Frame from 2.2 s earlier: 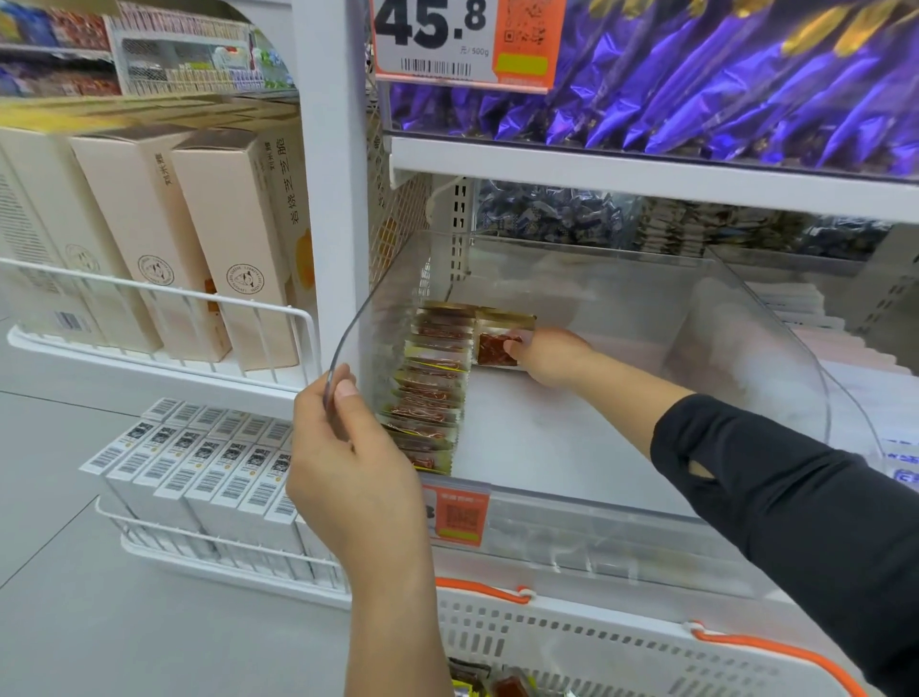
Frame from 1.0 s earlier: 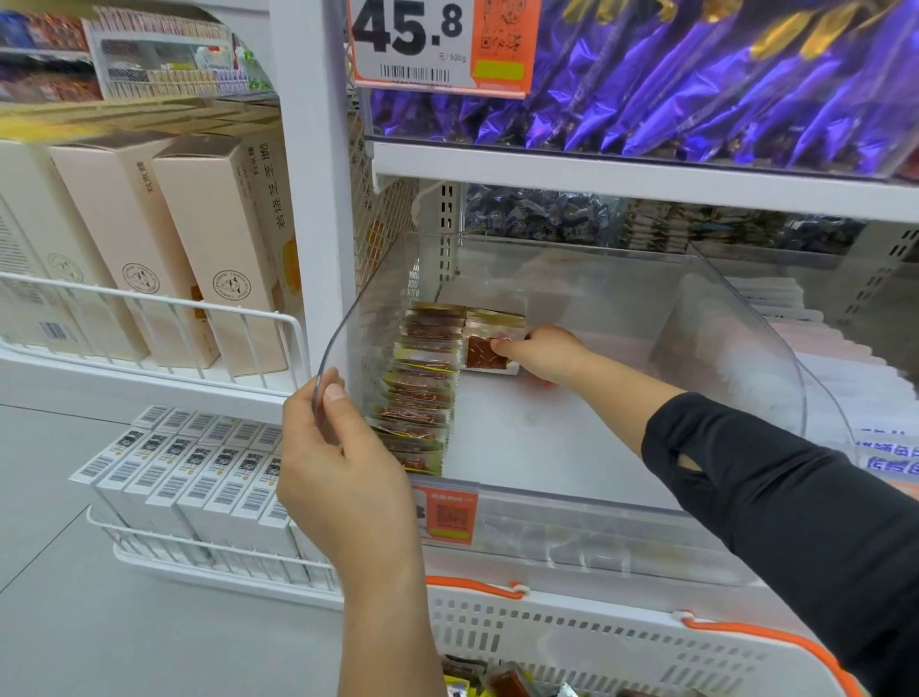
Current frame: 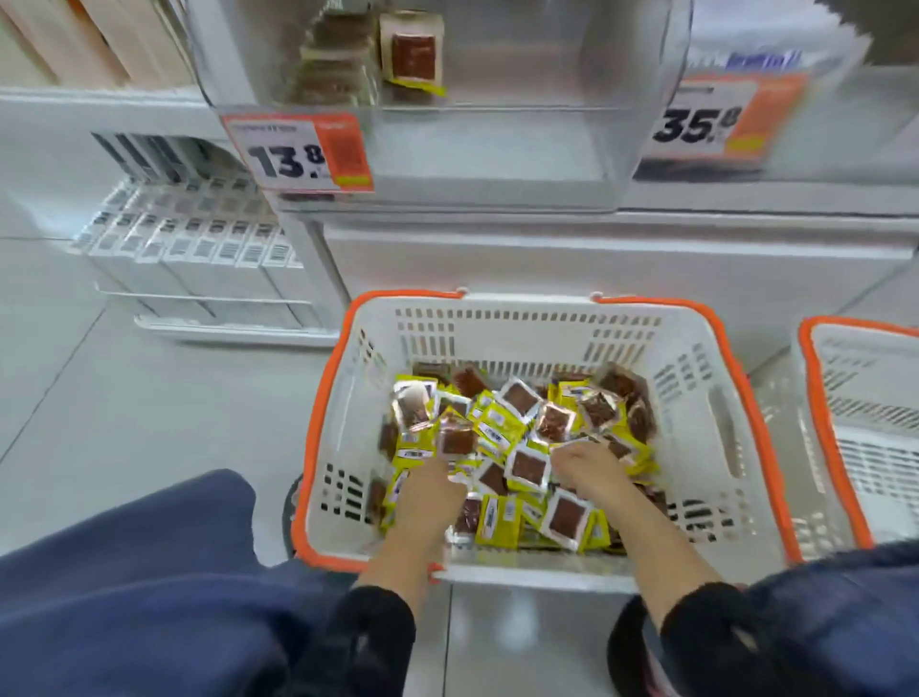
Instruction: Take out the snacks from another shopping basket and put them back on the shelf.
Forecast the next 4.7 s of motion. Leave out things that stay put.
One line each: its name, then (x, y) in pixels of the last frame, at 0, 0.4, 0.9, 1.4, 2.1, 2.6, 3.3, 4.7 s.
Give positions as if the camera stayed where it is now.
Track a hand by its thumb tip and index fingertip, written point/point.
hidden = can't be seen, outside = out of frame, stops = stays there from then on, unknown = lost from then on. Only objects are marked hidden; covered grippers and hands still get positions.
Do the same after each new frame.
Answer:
bunch of brown and yellow snack packets: hidden hidden (536, 452) (501, 443) (510, 408) (524, 403) (508, 391) (528, 393)
left hand: (459, 482)/(449, 464) (471, 470)/(448, 431) (477, 440)/(425, 399) (466, 436)/(440, 449) (469, 391)/(451, 383) (556, 396)/(524, 388) (478, 379)/(506, 376) (460, 379)/(446, 344)
right hand: (552, 460)/(547, 475) (560, 486)/(583, 440) (532, 460)/(570, 444) (522, 441)/(533, 454) (541, 406)/(537, 404) (531, 409)/(512, 410) (513, 431)/(524, 413) (545, 408)/(570, 364)

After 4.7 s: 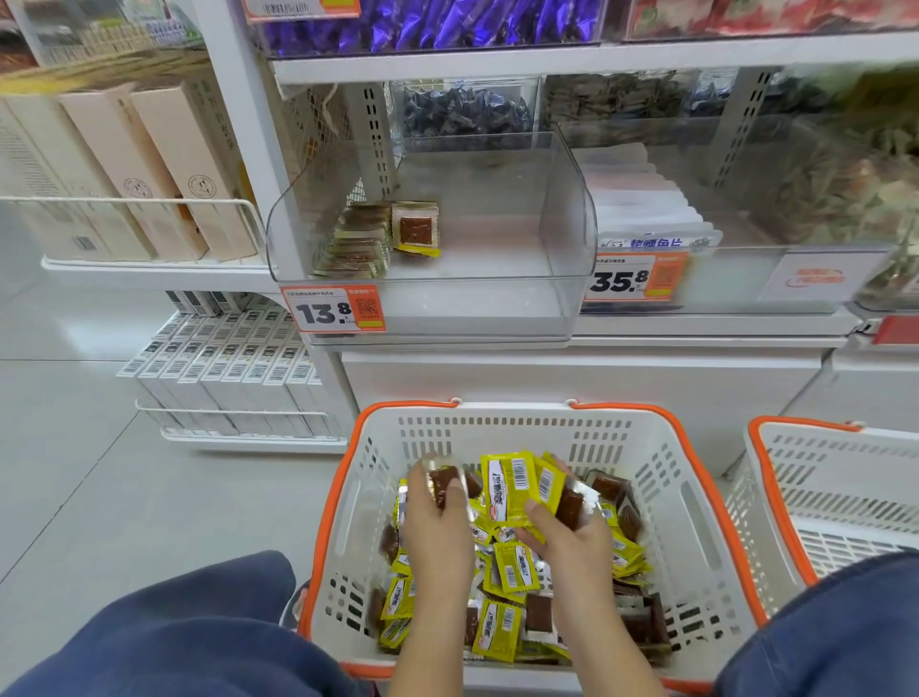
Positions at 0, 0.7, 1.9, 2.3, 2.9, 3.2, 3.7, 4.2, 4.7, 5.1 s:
bunch of brown and yellow snack packets: (510, 489) (503, 495) (515, 519) (518, 505) (488, 509) (508, 521) (503, 503) (455, 250) (420, 264) (416, 245)
left hand: (453, 478)/(441, 448) (489, 484)/(485, 456) (467, 493)/(486, 496) (506, 499)/(499, 483) (473, 479)/(492, 489) (482, 489)/(489, 481) (485, 464)/(477, 449) (376, 215)/(368, 209) (282, 254)/(281, 239) (282, 257)/(286, 241)
right hand: (525, 502)/(543, 463) (507, 496)/(518, 463) (527, 492)/(530, 473) (542, 492)/(535, 475) (508, 533)/(466, 507) (518, 506)/(521, 475) (503, 489)/(501, 478) (436, 245)/(432, 244) (413, 282)/(421, 262) (413, 265)/(416, 249)

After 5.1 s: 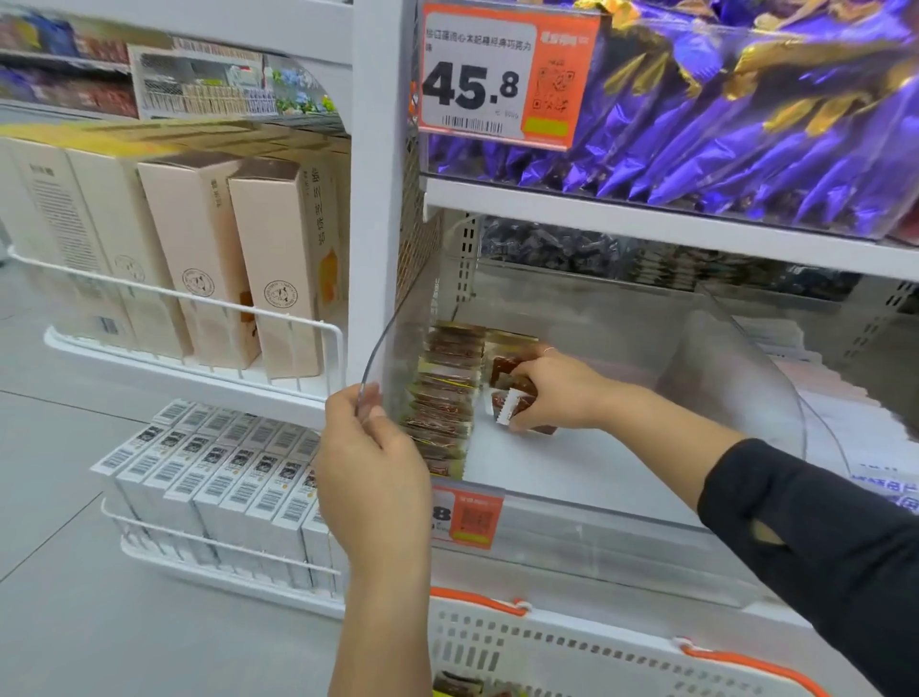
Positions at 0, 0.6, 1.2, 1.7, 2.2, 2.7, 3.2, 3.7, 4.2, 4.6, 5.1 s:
left hand: (364, 412)/(374, 390) (364, 414)/(377, 395) (366, 412)/(376, 396) (366, 413)/(374, 394) (365, 412)/(372, 392) (364, 413)/(374, 392) (404, 474)/(334, 410) outside outside/(425, 681) outside outside
right hand: (510, 421)/(512, 396) (513, 395)/(561, 333) (512, 397)/(531, 381) (504, 394)/(518, 392) (523, 388)/(529, 383) (498, 396)/(518, 381) (674, 440)/(660, 441) outside outside outside outside

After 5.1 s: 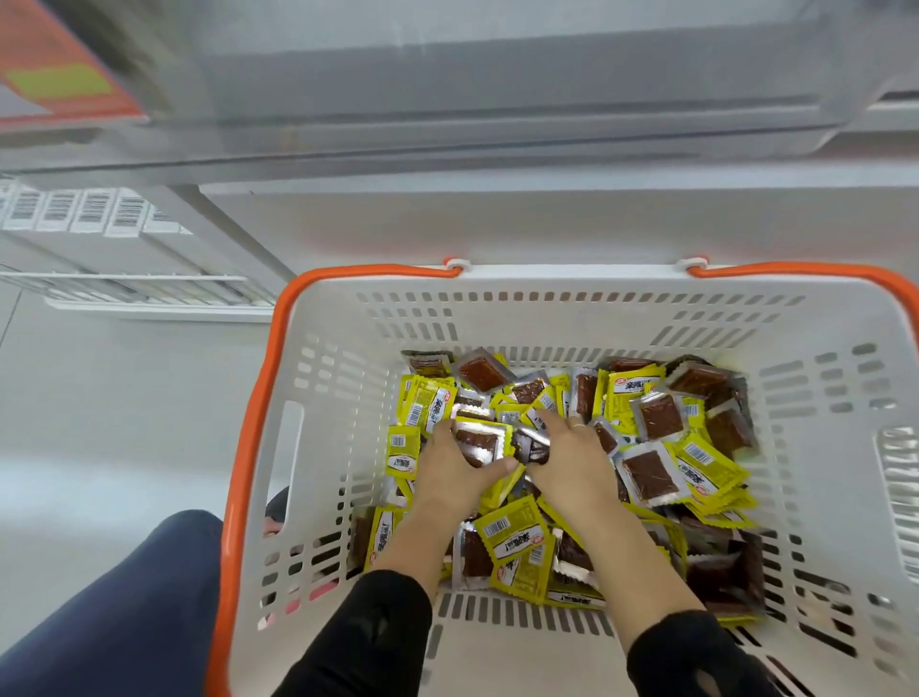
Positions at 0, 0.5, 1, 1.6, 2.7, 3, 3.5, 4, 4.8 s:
bunch of brown and yellow snack packets: (495, 443) (491, 443) (508, 427) (535, 492) (590, 578) (581, 589) (583, 546) (525, 575) (506, 556)
left hand: (513, 462)/(459, 424) (495, 455)/(463, 425) (530, 425)/(494, 406) (468, 475)/(470, 444) (596, 641)/(519, 489) (582, 580)/(532, 492) (521, 508)/(489, 482) (499, 546)/(443, 563) (425, 511)/(404, 475)
right hand: (532, 461)/(542, 399) (486, 471)/(498, 428) (522, 439)/(532, 413) (637, 540)/(634, 462) (742, 560)/(776, 459) (681, 572)/(704, 463) (717, 540)/(741, 471) (594, 596)/(616, 500) (609, 601)/(646, 526)

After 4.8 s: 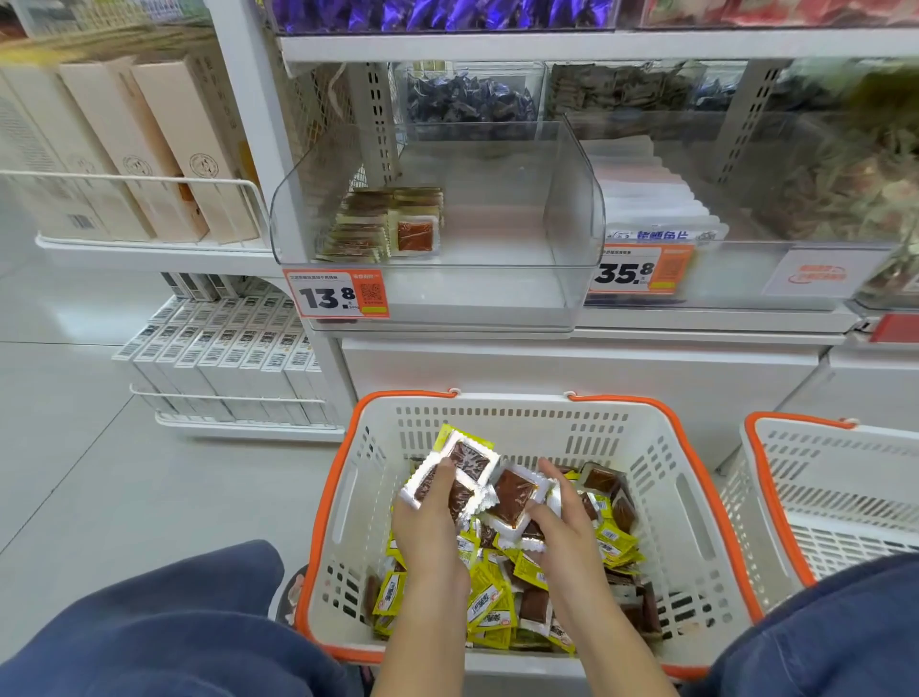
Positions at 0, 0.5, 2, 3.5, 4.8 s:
bunch of brown and yellow snack packets: (481, 486) (504, 497) (504, 489) (504, 497) (505, 509)
left hand: (448, 459)/(433, 465) (484, 475)/(483, 477) (492, 479)/(486, 475) (508, 483)/(509, 464) (496, 465)/(523, 491)
right hand: (524, 502)/(532, 455) (547, 485)/(533, 455) (554, 484)/(551, 448) (524, 483)/(519, 461) (488, 523)/(501, 481)

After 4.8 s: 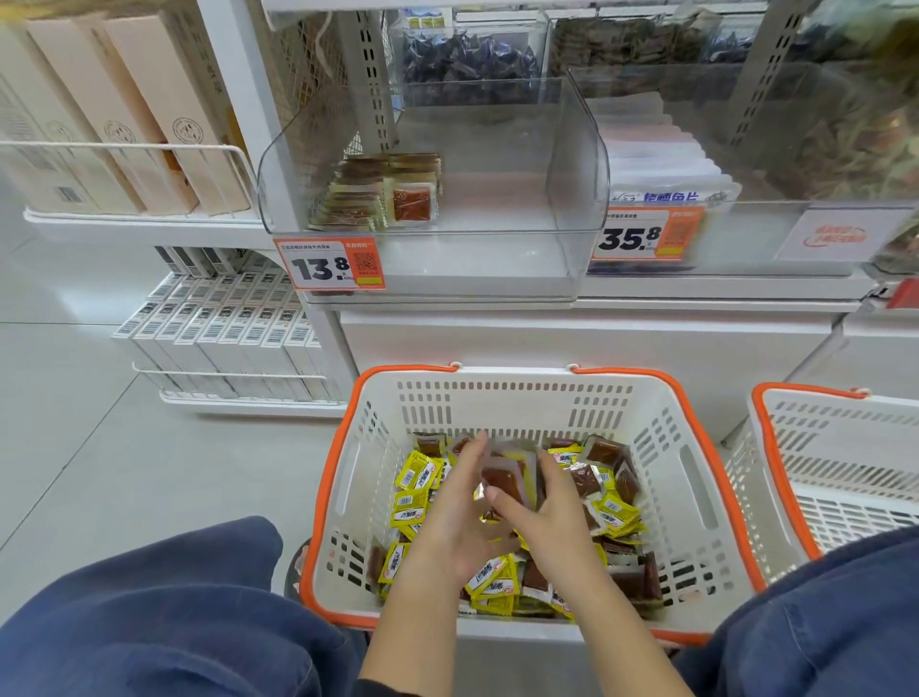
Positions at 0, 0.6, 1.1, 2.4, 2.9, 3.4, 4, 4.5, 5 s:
bunch of brown and yellow snack packets: (505, 481) (491, 470) (466, 146) (416, 223) (417, 224) (419, 228) (409, 225) (409, 225) hidden
left hand: (496, 437)/(524, 463) (482, 424)/(508, 439) (288, 175)/(225, 156) (286, 215)/(274, 184) (288, 217)/(273, 185) (287, 217)/(273, 182) (372, 325)/(355, 282) (436, 537)/(416, 518) (476, 544)/(463, 528)
right hand: (488, 495)/(501, 453) (459, 491)/(482, 437) (434, 163)/(459, 108) (415, 224)/(426, 220) (408, 226)/(434, 218) (405, 228)/(435, 224) (484, 291)/(471, 292) (537, 540)/(565, 514) (472, 561)/(507, 517)

